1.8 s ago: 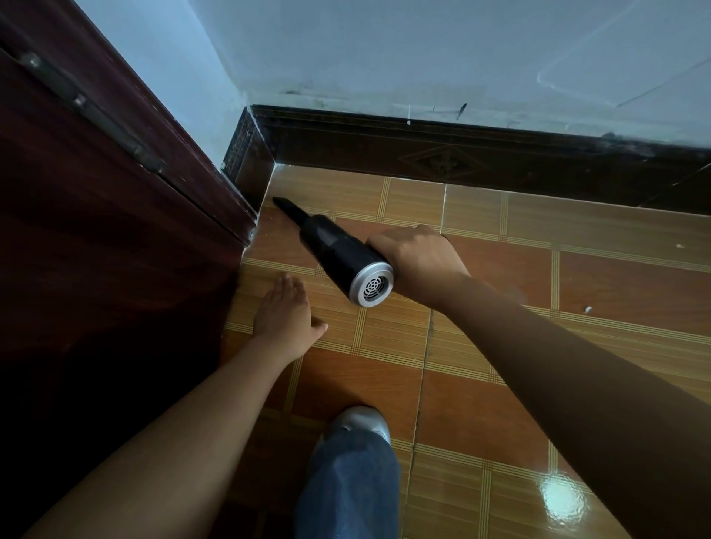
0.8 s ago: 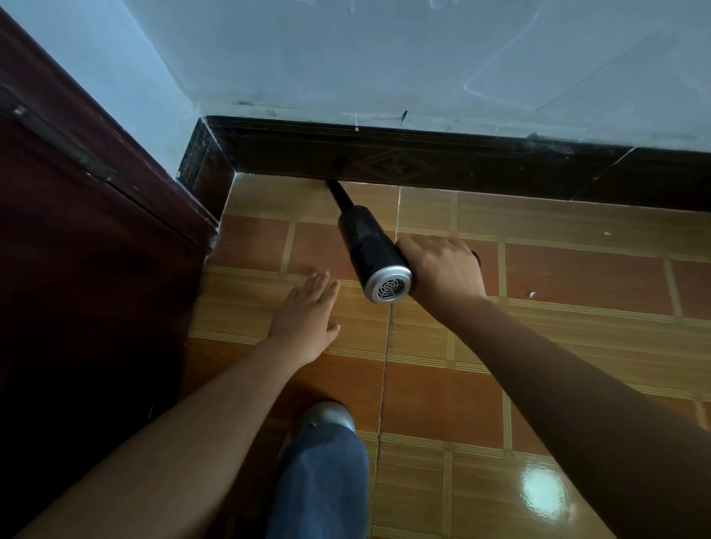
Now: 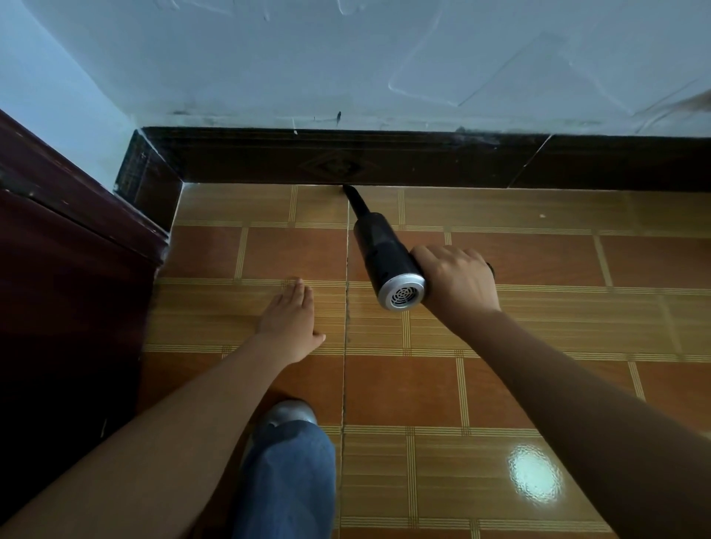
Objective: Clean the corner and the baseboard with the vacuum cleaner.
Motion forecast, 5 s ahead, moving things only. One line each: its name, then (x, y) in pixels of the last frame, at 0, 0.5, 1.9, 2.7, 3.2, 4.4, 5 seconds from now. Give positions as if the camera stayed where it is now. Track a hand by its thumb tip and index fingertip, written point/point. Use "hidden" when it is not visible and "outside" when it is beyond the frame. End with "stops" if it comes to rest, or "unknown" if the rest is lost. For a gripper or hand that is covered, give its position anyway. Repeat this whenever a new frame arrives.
black handheld vacuum cleaner: (384, 255) (362, 251) (444, 260) (484, 263) (484, 263) (482, 263) (525, 263)
left hand: (327, 329)/(309, 278) (323, 330)/(310, 277) (367, 325)/(366, 282) (373, 324)/(365, 281) (372, 325)/(366, 281) (385, 326)/(378, 278) (440, 323)/(437, 275)
right hand: (420, 280)/(425, 270) (394, 275)/(398, 263) (480, 289)/(486, 283) (517, 295)/(525, 291) (517, 295)/(525, 290) (516, 293)/(520, 288) (557, 296)/(561, 290)

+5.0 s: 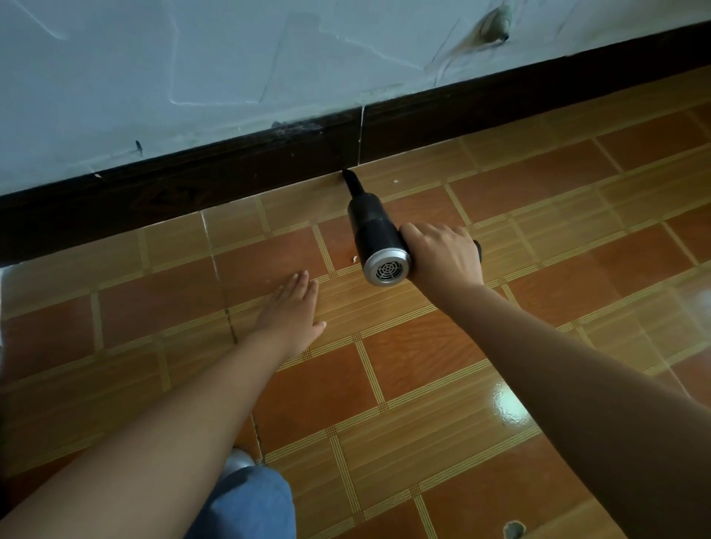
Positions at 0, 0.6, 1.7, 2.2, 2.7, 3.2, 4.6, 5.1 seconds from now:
black handheld vacuum cleaner: (375, 232) (417, 245) (431, 248) (413, 241) (414, 230) (393, 234) (466, 198) (493, 200)
left hand: (327, 315)/(313, 270) (332, 315)/(315, 271) (340, 308)/(323, 267) (342, 306)/(323, 267) (341, 310)/(323, 267) (334, 315)/(324, 267) (402, 251)/(401, 210) (410, 250)/(400, 207)
right hand: (413, 253)/(412, 247) (456, 269)/(458, 263) (468, 274)/(470, 267) (446, 265)/(450, 258) (447, 252)/(450, 246) (429, 255)/(430, 247) (497, 217)/(498, 205) (526, 212)/(525, 197)

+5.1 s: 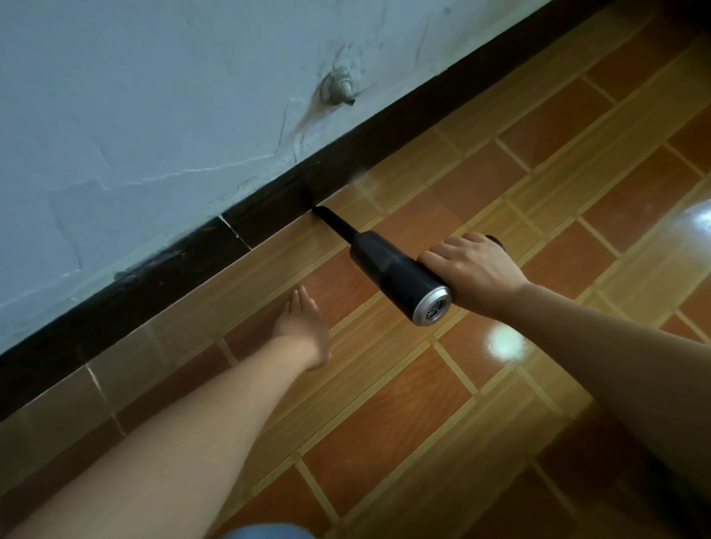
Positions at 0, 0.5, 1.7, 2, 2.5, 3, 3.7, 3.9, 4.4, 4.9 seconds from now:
black handheld vacuum cleaner: (396, 273) (423, 239) (426, 237) (433, 231) (432, 230) (446, 219) (437, 222) (448, 214) (440, 219) (440, 219)
left hand: (329, 337)/(309, 288) (358, 304)/(325, 283) (402, 286)/(371, 264) stops
right hand: (432, 278)/(425, 265) (458, 238)/(447, 218) (453, 233)/(442, 217) (467, 228)/(466, 214) (464, 228)/(466, 215) (477, 216)/(481, 204) (465, 223)/(467, 208) (476, 216)/(478, 200) (468, 220)/(472, 206) (468, 220)/(469, 205)

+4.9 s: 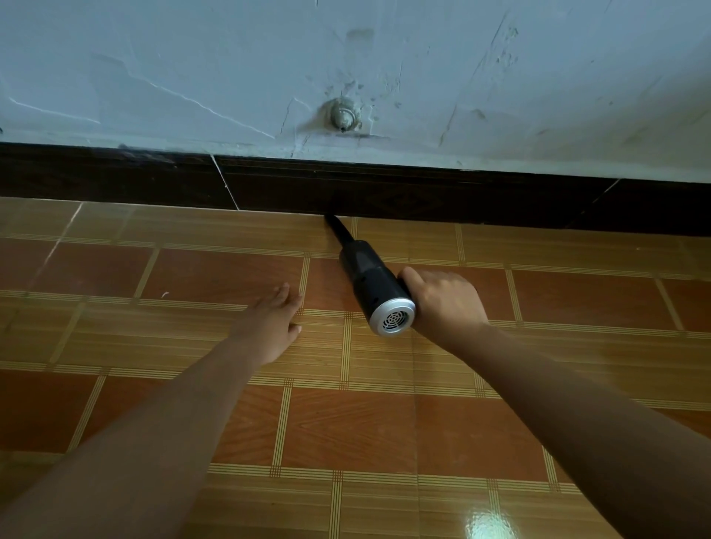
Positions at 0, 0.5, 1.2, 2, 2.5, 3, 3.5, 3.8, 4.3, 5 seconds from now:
black handheld vacuum cleaner: (373, 282) (422, 288) (451, 293) (472, 299) (485, 301) (491, 297) (528, 307) (535, 303) (551, 301) (560, 305)
left hand: (301, 319)/(301, 283) (303, 319)/(301, 283) (374, 331)/(378, 291) (385, 334)/(385, 297) (385, 335)/(385, 298) (387, 336)/(383, 299) (420, 344)/(417, 303) (449, 346)/(444, 305) (462, 349)/(464, 309) (470, 350)/(467, 307)
right hand: (401, 304)/(408, 289) (453, 318)/(460, 302) (481, 329)/(489, 312) (505, 338)/(514, 322) (517, 343)/(526, 325) (517, 322)/(524, 306) (549, 334)/(556, 313) (556, 325)/(562, 305) (572, 322)/(576, 301) (581, 323)/(583, 304)

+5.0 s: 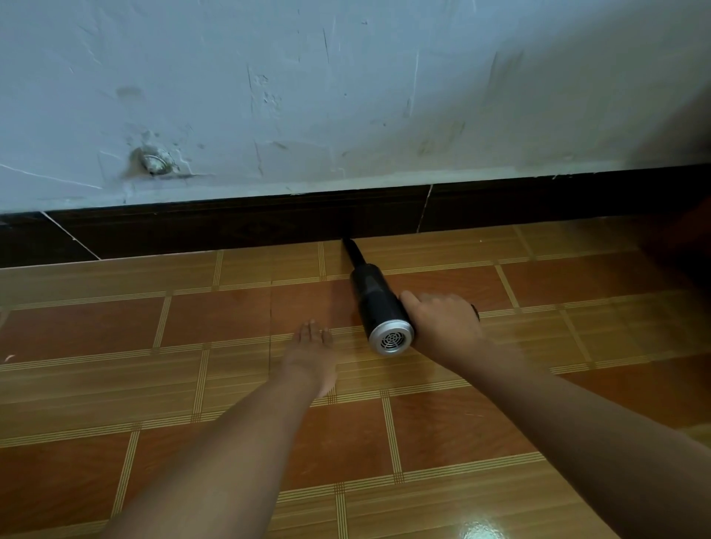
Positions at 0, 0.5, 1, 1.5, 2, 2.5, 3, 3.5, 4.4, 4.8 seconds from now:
black handheld vacuum cleaner: (379, 303) (402, 304) (411, 304) (434, 301) (467, 294) (438, 299) (482, 291) (497, 301) (508, 307) (524, 295)
left hand: (325, 359)/(323, 319) (327, 356)/(321, 319) (355, 355)/(362, 317) (375, 353)/(381, 317) (379, 348)/(377, 318) (378, 350)/(378, 319) (384, 349)/(380, 318) (406, 350)/(409, 317) (407, 349)/(407, 319) (410, 350)/(414, 317)
right hand: (397, 317)/(399, 299) (421, 320)/(423, 302) (430, 323)/(432, 304) (453, 321)/(458, 305) (482, 315)/(491, 300) (456, 318)/(462, 301) (496, 315)/(505, 300) (509, 325)/(523, 308) (521, 331)/(532, 313) (537, 320)/(551, 308)

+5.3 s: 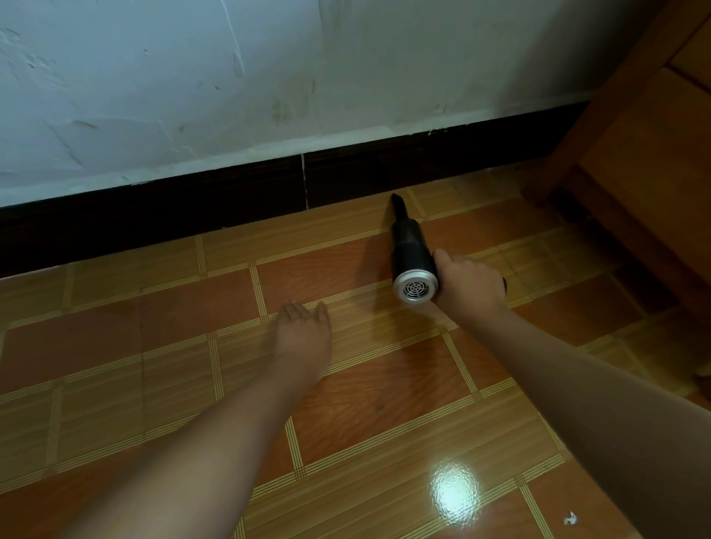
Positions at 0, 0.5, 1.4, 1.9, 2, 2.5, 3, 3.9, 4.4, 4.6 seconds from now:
black handheld vacuum cleaner: (411, 257) (423, 269) (440, 245) (449, 236) (452, 233) (442, 235) (442, 237) (453, 225) (496, 210) (510, 207)
left hand: (318, 328)/(317, 295) (331, 323)/(348, 288) (333, 313)/(348, 285) (348, 311)/(357, 278) stops
right hand: (428, 278)/(437, 263) (439, 294)/(446, 272) (447, 276)/(464, 257) (459, 269)/(472, 251) (463, 263)/(474, 249) (454, 268)/(467, 248) (458, 263)/(468, 248) (458, 264)/(471, 246) (478, 242)/(492, 232) (488, 233)/(497, 229)

